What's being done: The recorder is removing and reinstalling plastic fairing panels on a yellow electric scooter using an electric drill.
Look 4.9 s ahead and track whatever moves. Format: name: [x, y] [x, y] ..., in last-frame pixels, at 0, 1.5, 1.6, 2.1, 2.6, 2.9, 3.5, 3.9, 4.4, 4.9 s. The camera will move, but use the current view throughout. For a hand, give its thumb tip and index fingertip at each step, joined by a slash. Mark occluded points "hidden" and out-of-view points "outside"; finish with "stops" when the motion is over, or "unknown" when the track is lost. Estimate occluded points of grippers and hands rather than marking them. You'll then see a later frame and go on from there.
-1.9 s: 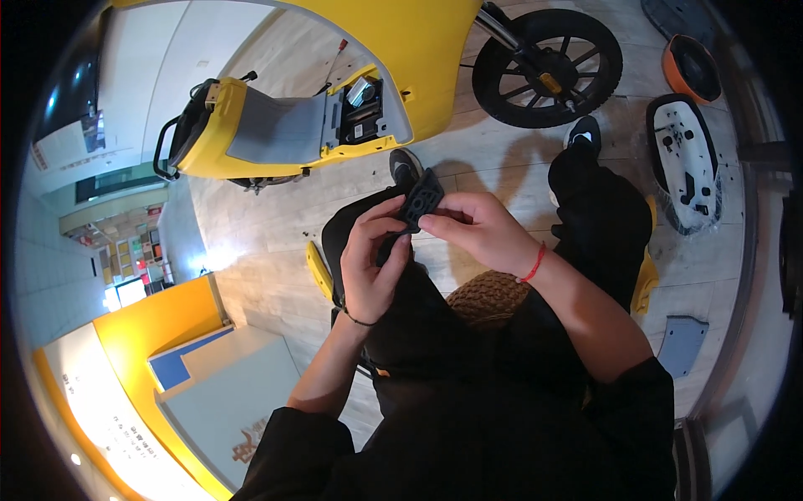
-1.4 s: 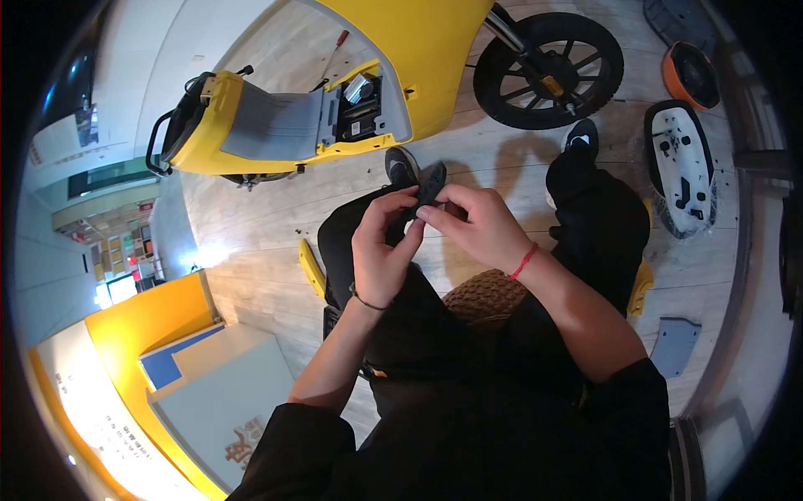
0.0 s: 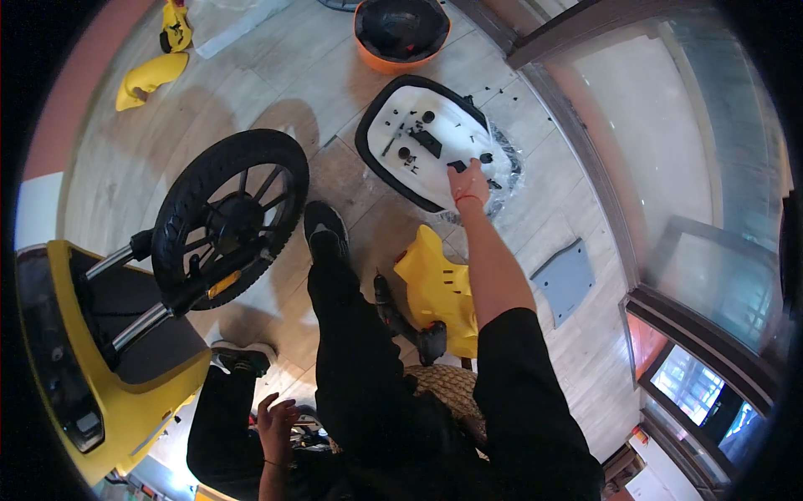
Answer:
small black plastic cover: [458, 167] [227, 482] [212, 452] [178, 399] [174, 399] [174, 396] [174, 392] [170, 389] [170, 394] [167, 399]
left hand: [283, 408]/[275, 396] [238, 484]/[221, 483] [225, 454]/[211, 450] [190, 412]/[177, 407] [181, 407]/[166, 406] [180, 406]/[162, 404] [180, 398]/[141, 386] [178, 394]/[147, 384] [175, 394]/[161, 394] [173, 399]/[157, 390]
right hand: [454, 166]/[469, 164] [233, 497]/[226, 478] [219, 471]/[219, 449] [183, 409]/[190, 400] [188, 401]/[190, 399] [190, 399]/[194, 392] [186, 398]/[190, 385] [185, 397]/[190, 388] [185, 395]/[189, 386] [198, 397]/[198, 390]

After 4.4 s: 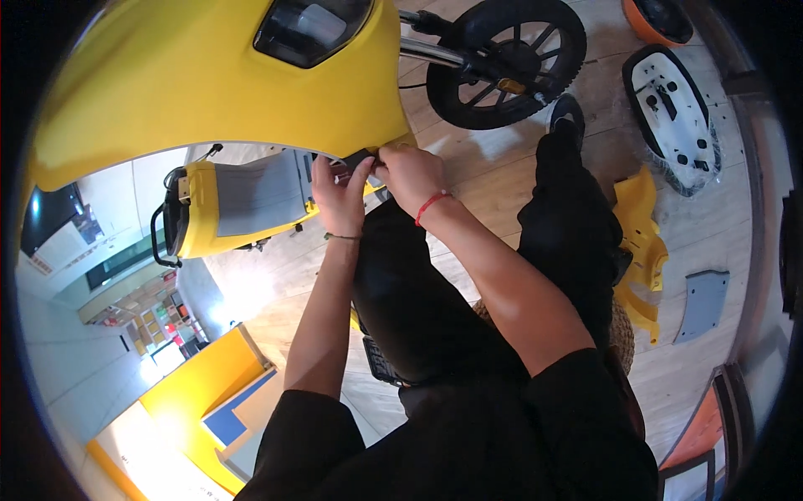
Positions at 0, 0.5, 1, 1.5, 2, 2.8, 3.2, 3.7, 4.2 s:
small screw: hidden hidden hidden [377, 180] [371, 167] stops
left hand: [369, 160]/[345, 155] [369, 158]/[349, 145] [360, 152]/[345, 138] [349, 156]/[343, 141] [340, 162]/[343, 150] [345, 162]/[343, 149] stops
right hand: [379, 169]/[387, 164] [392, 178]/[393, 174] [395, 195]/[394, 189] [380, 189]/[380, 182] [372, 174]/[373, 166] stops

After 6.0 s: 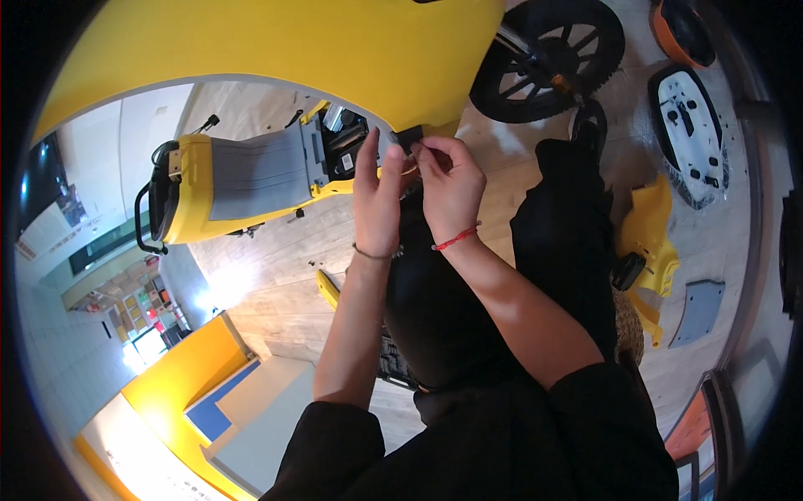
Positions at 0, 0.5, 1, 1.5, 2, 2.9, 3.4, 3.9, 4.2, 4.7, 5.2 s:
small black plastic cover: [408, 137] [426, 130] [432, 118] [428, 123] [423, 127] [412, 133] [415, 131] [399, 134] [389, 138] [384, 146] [408, 130]
black cordless drill: [627, 271] [627, 271] [627, 271] [627, 271] [627, 271] [627, 271] [627, 271] [627, 271] [608, 236] [601, 229] [661, 237]
right hand: [417, 148]/[424, 144] [433, 136]/[438, 132] [440, 123]/[447, 118] [435, 129]/[445, 124] [429, 136]/[433, 132] [421, 140]/[426, 135] [418, 143]/[425, 131] [640, 198]/[641, 194] [600, 247]/[605, 235] [583, 243]/[604, 224] [633, 226]/[653, 201]

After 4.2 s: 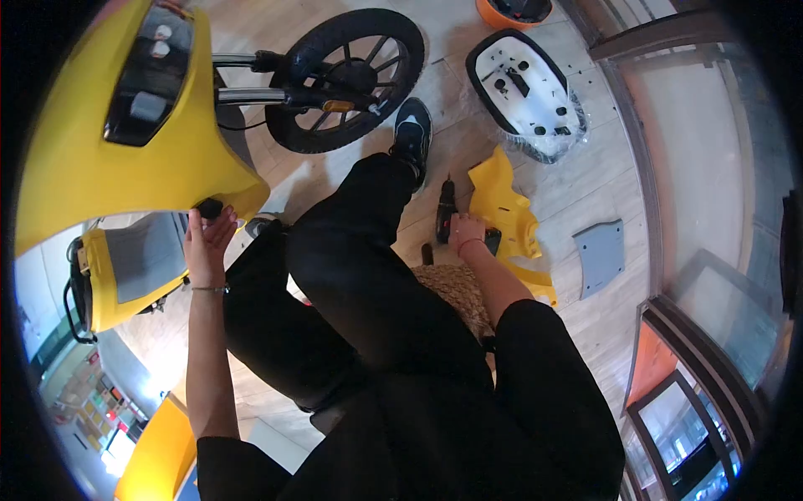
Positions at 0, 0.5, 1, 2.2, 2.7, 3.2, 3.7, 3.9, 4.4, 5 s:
black cordless drill: [453, 222] [450, 219] [445, 201] [283, 273] stops
left hand: [190, 211]/[206, 220] [188, 219]/[209, 219] [205, 196]/[221, 201] [200, 206]/[219, 210] [202, 206]/[221, 210] [200, 207]/[220, 207] [199, 207]/[220, 207] [200, 207]/[220, 207] [202, 207]/[223, 203] [202, 208]/[224, 195]
right hand: [457, 234]/[460, 221] [442, 235]/[459, 211] [448, 209]/[467, 177] [287, 292]/[285, 277] [285, 283]/[283, 249] [285, 284]/[283, 263] [283, 282]/[281, 264] [284, 281]/[282, 263] [285, 282]/[280, 261] [290, 279]/[284, 257]

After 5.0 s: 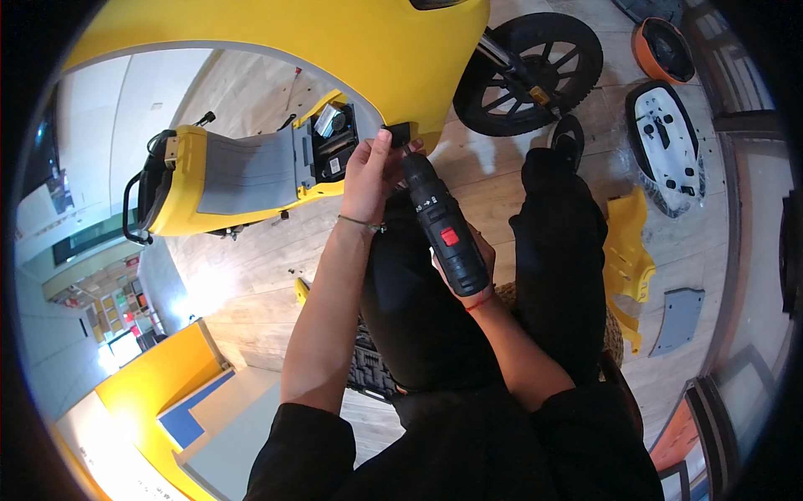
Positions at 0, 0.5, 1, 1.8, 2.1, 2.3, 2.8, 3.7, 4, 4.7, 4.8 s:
black cordless drill: [447, 230] [449, 230] [455, 229] [458, 227] [467, 222] [471, 224] [456, 239] [438, 248] [441, 247] [446, 243] [447, 242]
left hand: [380, 133]/[400, 132] [380, 133]/[399, 134] [381, 132]/[397, 142] [381, 130]/[397, 141] [384, 129]/[396, 141] [383, 130]/[393, 141] [386, 128]/[397, 139] [395, 127]/[395, 152] [396, 127]/[392, 156] [388, 128]/[393, 155] [380, 127]/[393, 155]
right hand: [439, 245]/[445, 220] [434, 251]/[447, 219] [436, 247]/[445, 232] [438, 244]/[446, 236] [443, 247]/[446, 231] [449, 247]/[448, 226] [449, 248]/[427, 229] [443, 250]/[426, 240] stops

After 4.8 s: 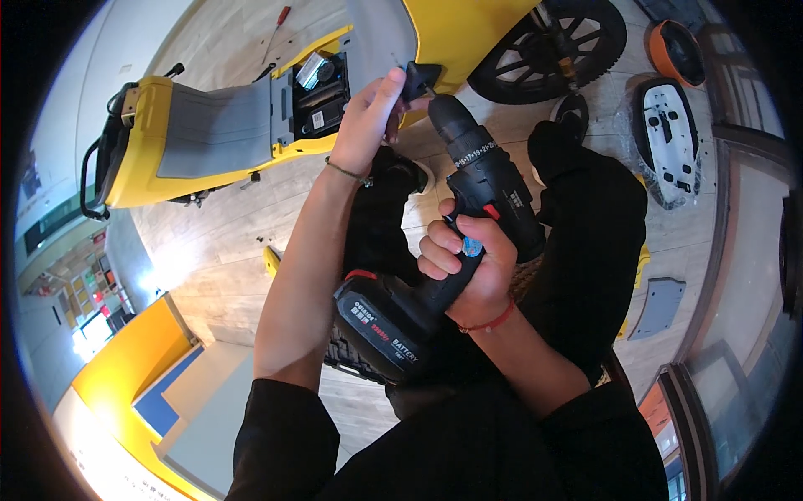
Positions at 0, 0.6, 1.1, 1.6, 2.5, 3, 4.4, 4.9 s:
black cordless drill: [476, 217] [491, 211] [524, 224] [532, 277] [573, 301] [576, 300] [601, 295] [699, 292]
left hand: [394, 70]/[402, 107] [367, 86]/[401, 115] [390, 109]/[398, 107] [404, 96]/[411, 100] [411, 90]/[420, 90] [411, 97]/[434, 95] [427, 71]/[455, 76] [377, 118]/[394, 113]
right hand: [467, 219]/[449, 206] [478, 208]/[463, 198] [508, 231]/[493, 217] [518, 292]/[507, 277] [561, 309]/[552, 296] [565, 308]/[557, 296] [607, 309]/[595, 294] [706, 305]/[680, 287]

